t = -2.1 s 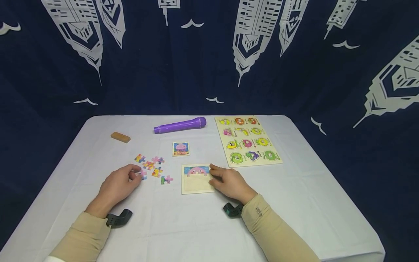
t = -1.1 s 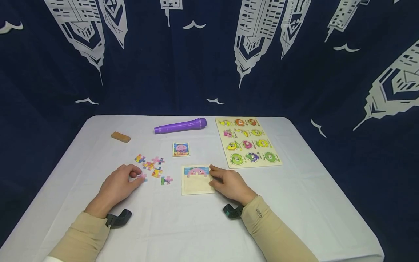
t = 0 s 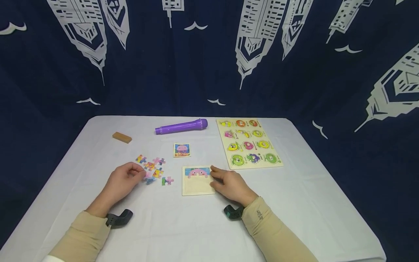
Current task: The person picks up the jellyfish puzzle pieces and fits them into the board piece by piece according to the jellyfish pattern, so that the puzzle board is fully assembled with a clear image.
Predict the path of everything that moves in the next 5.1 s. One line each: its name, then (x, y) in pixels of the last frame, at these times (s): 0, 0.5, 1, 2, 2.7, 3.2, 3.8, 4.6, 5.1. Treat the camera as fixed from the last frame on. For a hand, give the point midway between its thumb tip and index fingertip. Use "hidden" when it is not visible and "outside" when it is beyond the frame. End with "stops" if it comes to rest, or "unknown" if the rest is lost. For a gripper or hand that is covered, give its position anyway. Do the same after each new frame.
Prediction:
pink and blue puzzle piece: (149, 178) (164, 178) (189, 180) (206, 180) stops
left hand: (148, 173) (163, 176) (190, 178) (208, 181) (207, 180) (209, 180) (208, 179) (143, 162) (159, 161)

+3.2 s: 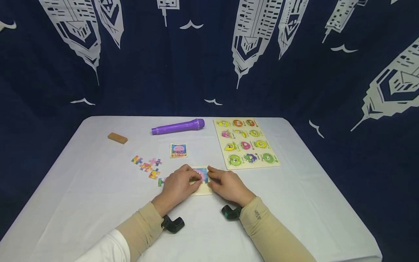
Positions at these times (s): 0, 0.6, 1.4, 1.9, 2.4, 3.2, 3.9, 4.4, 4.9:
pink and purple puzzle piece: (155, 162) (155, 162) (155, 162) (155, 162) (154, 161) (152, 163) (152, 167) stops
orange and pink puzzle piece: (146, 167) (146, 167) (146, 167) hidden hidden hidden hidden (141, 172) (140, 173)
left hand: (206, 181) (205, 180) (139, 163) (155, 162) (151, 168) (153, 172) (151, 167) (149, 167) (148, 170)

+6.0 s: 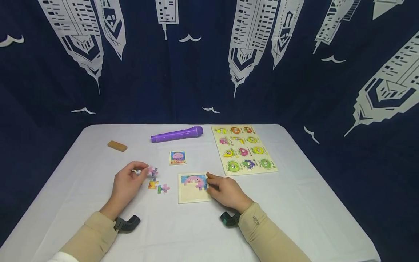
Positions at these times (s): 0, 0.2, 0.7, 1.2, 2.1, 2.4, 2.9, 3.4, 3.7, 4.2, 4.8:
pink and purple puzzle piece: (152, 172) (167, 181) (194, 186) stops
left hand: (153, 169) (169, 177) (197, 180) (199, 180) (199, 183) (199, 185) (198, 186) (190, 173) (161, 171) (167, 187) (166, 189)

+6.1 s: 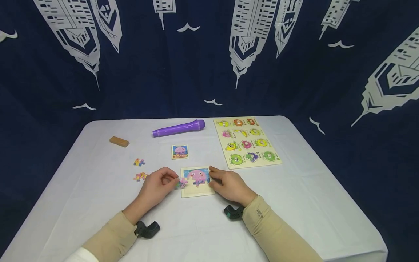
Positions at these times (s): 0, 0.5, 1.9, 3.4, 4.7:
left hand: (182, 180) (190, 179) (189, 180) (142, 162) (139, 163)

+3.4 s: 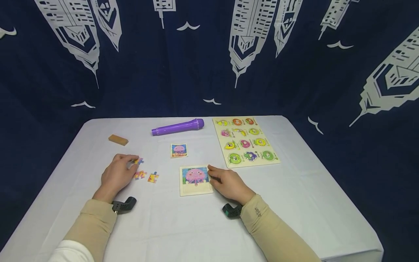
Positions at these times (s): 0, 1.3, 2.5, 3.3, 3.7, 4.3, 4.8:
yellow, orange and blue puzzle piece: (139, 161) (139, 163) (148, 164) (198, 187) (203, 188) stops
left hand: (140, 160) (138, 162) (153, 160) (202, 181) (206, 182) stops

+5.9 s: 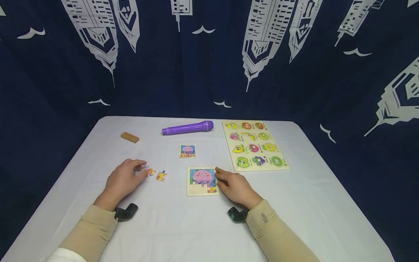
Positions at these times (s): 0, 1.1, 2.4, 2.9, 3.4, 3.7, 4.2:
orange and pink puzzle piece: (150, 172) (153, 175) (205, 189) stops
left hand: (151, 168) (160, 167) (207, 186) (205, 186) (205, 187) (206, 189) (187, 175)

